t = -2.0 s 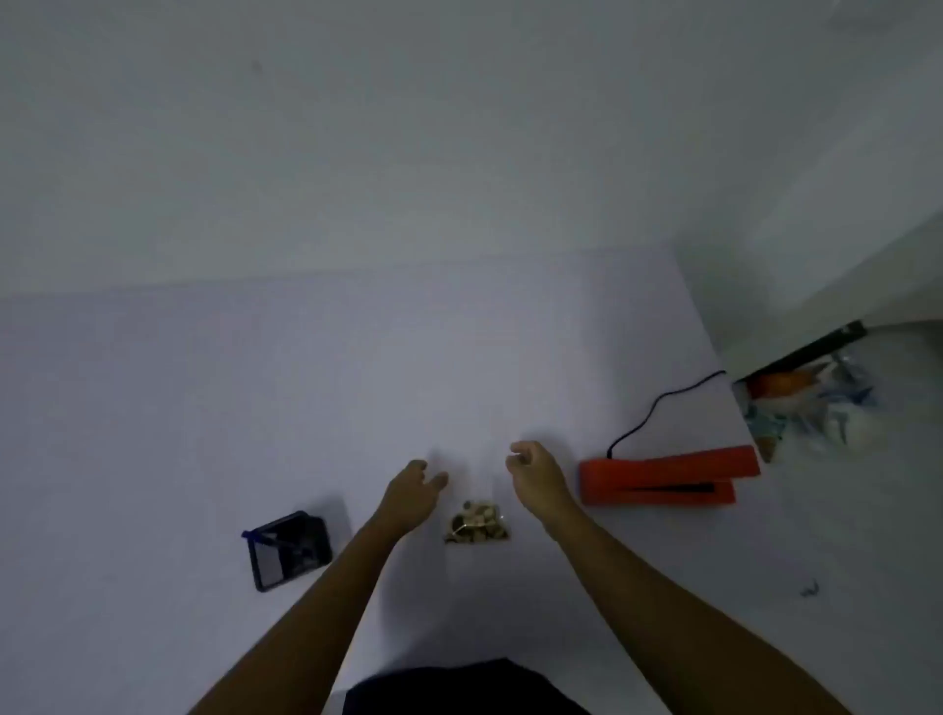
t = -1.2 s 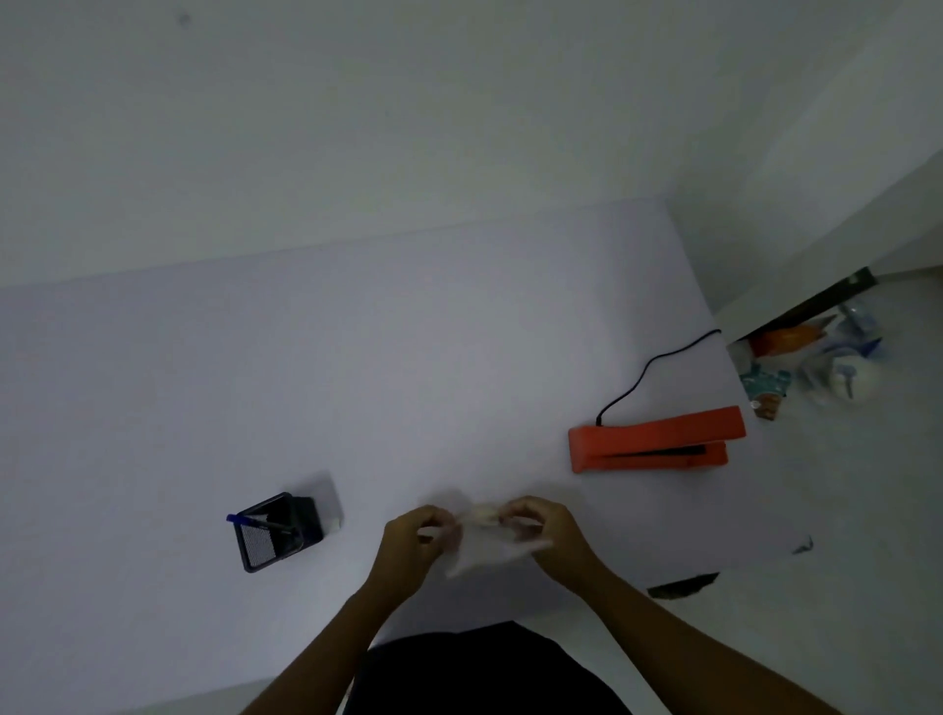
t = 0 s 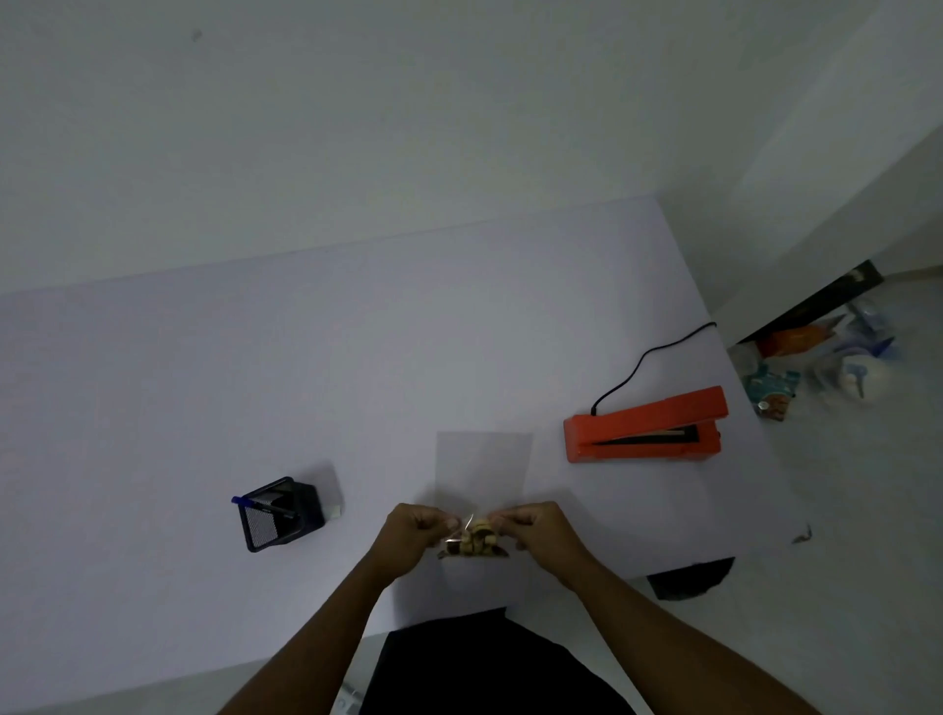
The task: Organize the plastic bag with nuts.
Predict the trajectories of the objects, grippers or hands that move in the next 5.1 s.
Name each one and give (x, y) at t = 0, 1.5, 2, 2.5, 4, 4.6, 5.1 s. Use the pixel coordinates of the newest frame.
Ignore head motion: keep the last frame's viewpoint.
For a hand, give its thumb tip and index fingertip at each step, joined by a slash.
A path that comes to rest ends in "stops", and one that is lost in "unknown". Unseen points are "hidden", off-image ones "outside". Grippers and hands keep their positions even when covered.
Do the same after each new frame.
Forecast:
left hand: (455, 525)/(461, 526) (495, 585)/(472, 539) (500, 608)/(480, 536) (501, 617)/(481, 533) stops
right hand: (495, 522)/(491, 517) (507, 510)/(496, 527) (495, 482)/(479, 481) (475, 491)/(456, 504) (472, 435)/(457, 451) (485, 488)/(464, 499) (511, 457)/(492, 470)

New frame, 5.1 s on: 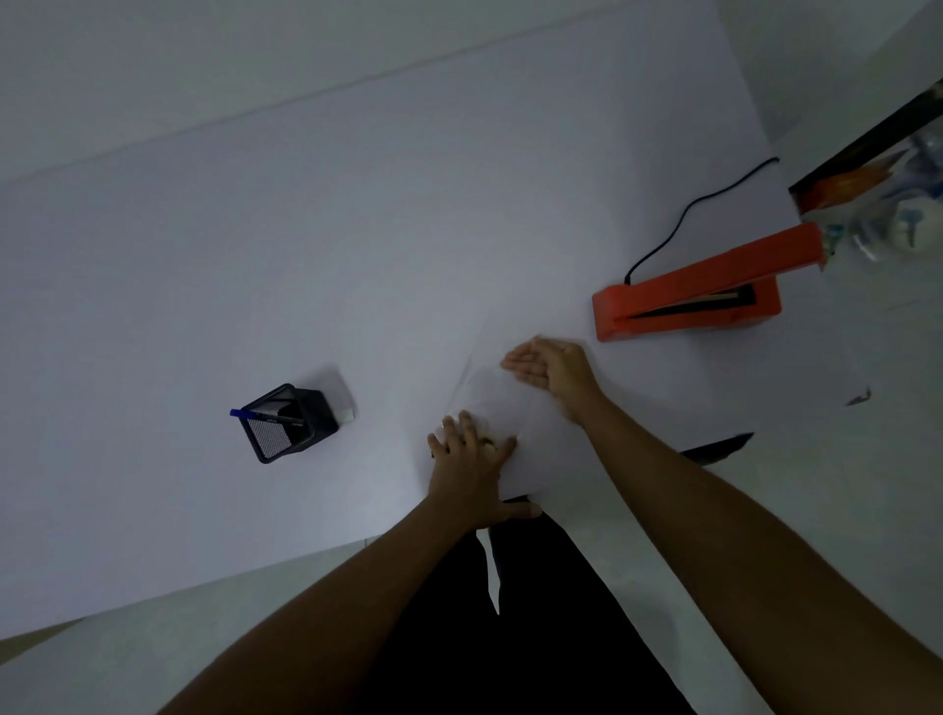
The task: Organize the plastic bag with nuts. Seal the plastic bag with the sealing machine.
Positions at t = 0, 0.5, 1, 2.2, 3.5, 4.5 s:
clear plastic bag of nuts: (497, 395) (502, 390) (496, 401) (464, 417) (690, 405) (707, 388)
left hand: (537, 511)/(512, 429) (540, 513)/(510, 431) (539, 514)/(512, 433) (459, 371)/(443, 342) (676, 373)/(682, 382) (674, 348)/(684, 351)
right hand: (534, 342)/(513, 358) (555, 304)/(535, 314) (550, 382)/(558, 367) (501, 377)/(499, 379) (719, 367)/(708, 372) (743, 350)/(729, 358)

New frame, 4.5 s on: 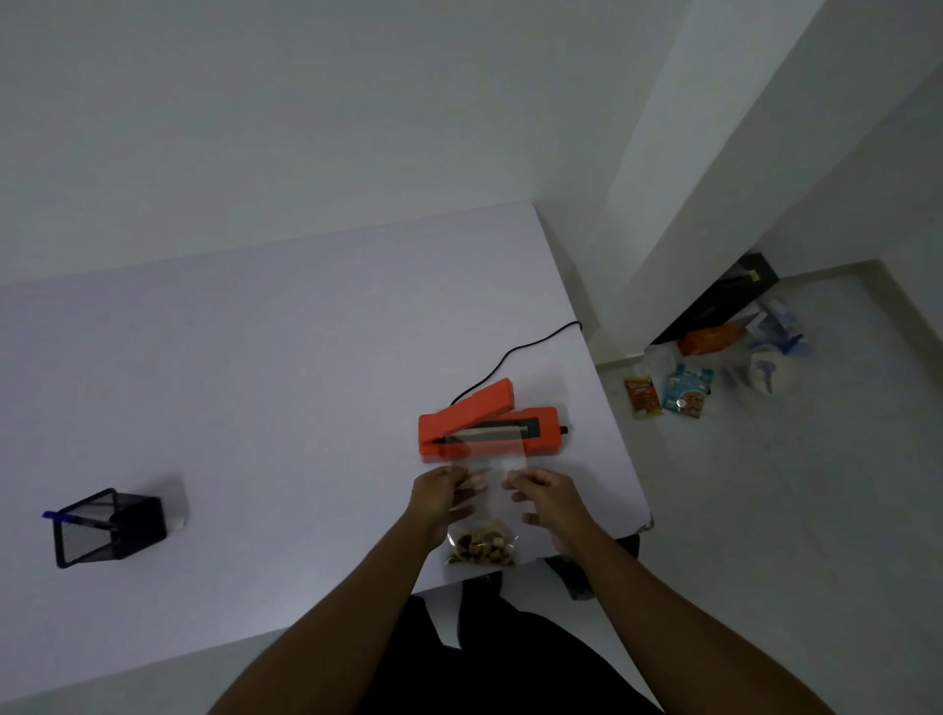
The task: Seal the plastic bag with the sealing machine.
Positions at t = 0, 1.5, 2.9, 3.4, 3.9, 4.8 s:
left hand: (461, 471)/(473, 474) (449, 407)/(435, 431) (491, 413)/(456, 427) stops

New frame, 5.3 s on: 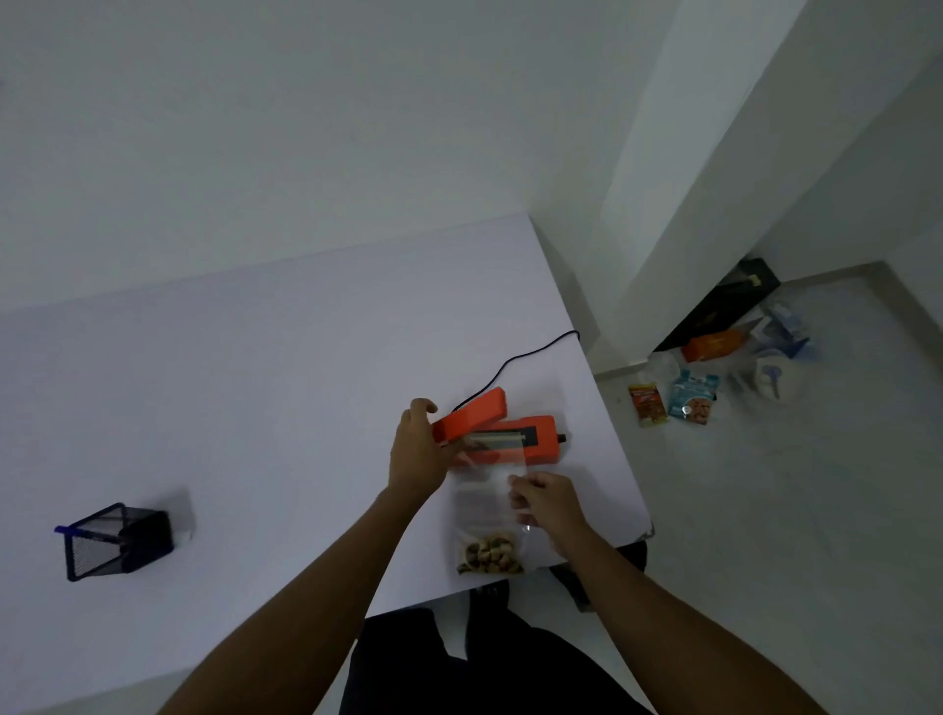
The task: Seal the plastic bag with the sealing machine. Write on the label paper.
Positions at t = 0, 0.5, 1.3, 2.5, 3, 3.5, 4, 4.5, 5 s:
clear plastic bag of nuts: (491, 513) (489, 511) (497, 495) (274, 520) (222, 517) (262, 492) (279, 504) (235, 482) (235, 482)
left hand: (466, 441)/(435, 412) (428, 440)/(416, 457) (491, 446)/(497, 451) (242, 518)/(250, 529) (189, 486)/(208, 491) (238, 503)/(237, 504) (242, 508)/(242, 504) (104, 469)/(107, 476) (55, 550)/(63, 557)
right hand: (510, 480)/(511, 491) (510, 482)/(511, 491) (541, 448)/(538, 464) (319, 480)/(313, 504) (249, 513)/(250, 514) (281, 474)/(293, 458) (299, 511)/(306, 507) (262, 483)/(266, 482) (85, 539)/(91, 541)

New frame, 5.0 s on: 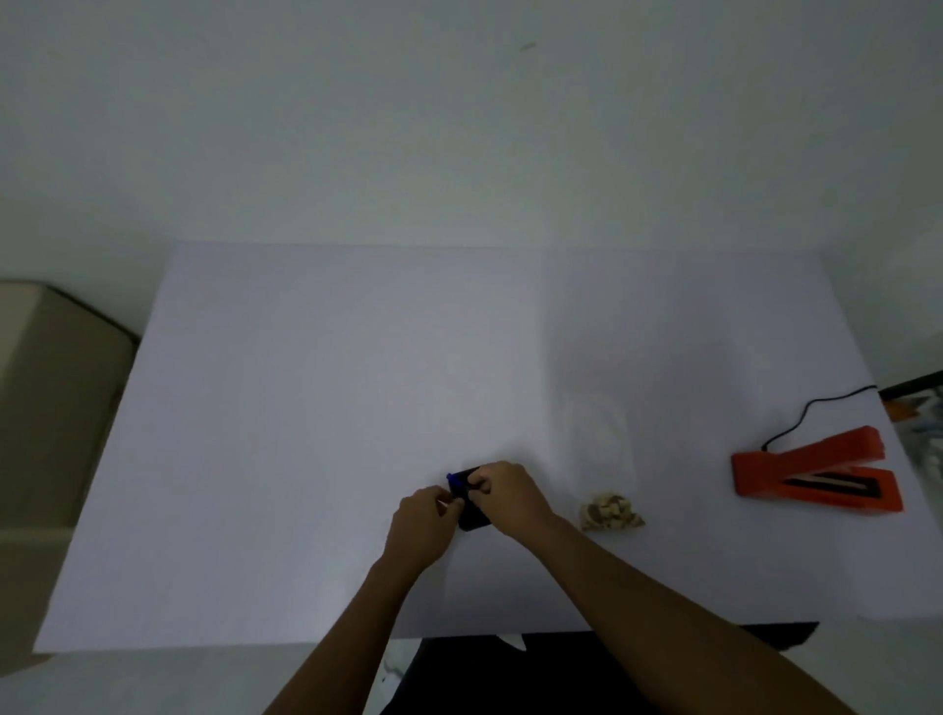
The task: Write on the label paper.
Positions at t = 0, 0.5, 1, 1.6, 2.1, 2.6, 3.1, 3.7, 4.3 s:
black mesh pen holder: (470, 503) (456, 476) (432, 437) stops
blue marker pen: (458, 482) (469, 454) (510, 440) (530, 438) (534, 456) (552, 456) (555, 438) (598, 426) (537, 476)
small blue marker cap: hidden hidden (548, 419) (571, 418) (541, 418) (505, 477) (511, 467) (412, 484) (410, 491)
left hand: (459, 497)/(455, 505) (437, 480)/(435, 500) (407, 442)/(402, 459) (506, 458)/(497, 463) (523, 456)/(525, 481) (508, 458)/(496, 493) (512, 447)/(495, 484) (421, 482)/(429, 494) (415, 493)/(413, 496)
right hand: (475, 492)/(471, 494) (469, 459)/(466, 460) (516, 432)/(509, 436) (530, 427)/(519, 442) (534, 434)/(541, 428) (541, 421)/(540, 468) (538, 411)/(549, 446) (592, 394)/(584, 430) (526, 446)/(524, 484)

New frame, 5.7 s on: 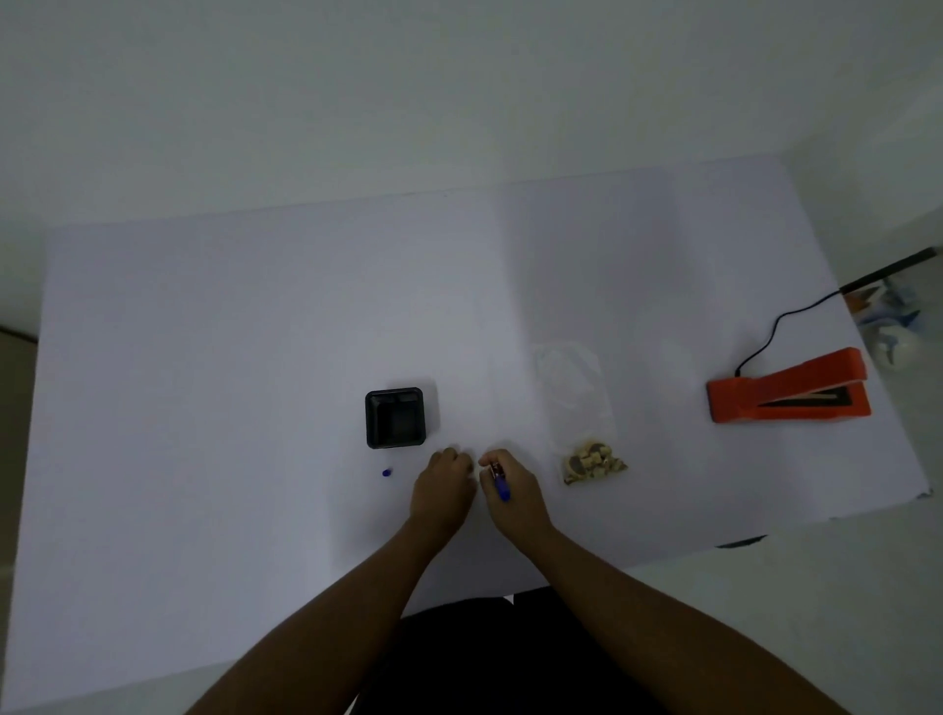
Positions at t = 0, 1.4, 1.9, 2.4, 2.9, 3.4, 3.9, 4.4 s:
blue marker pen: (498, 481) (489, 480) (487, 494) (484, 490) (488, 489) (515, 457) (492, 467) (487, 465)
right hand: (486, 473)/(479, 470) (495, 477)/(493, 464) (481, 478)/(492, 478) (497, 474)/(483, 471) (503, 470)/(486, 471) (493, 431)/(488, 457) (467, 450)/(474, 477) (464, 453)/(471, 477)

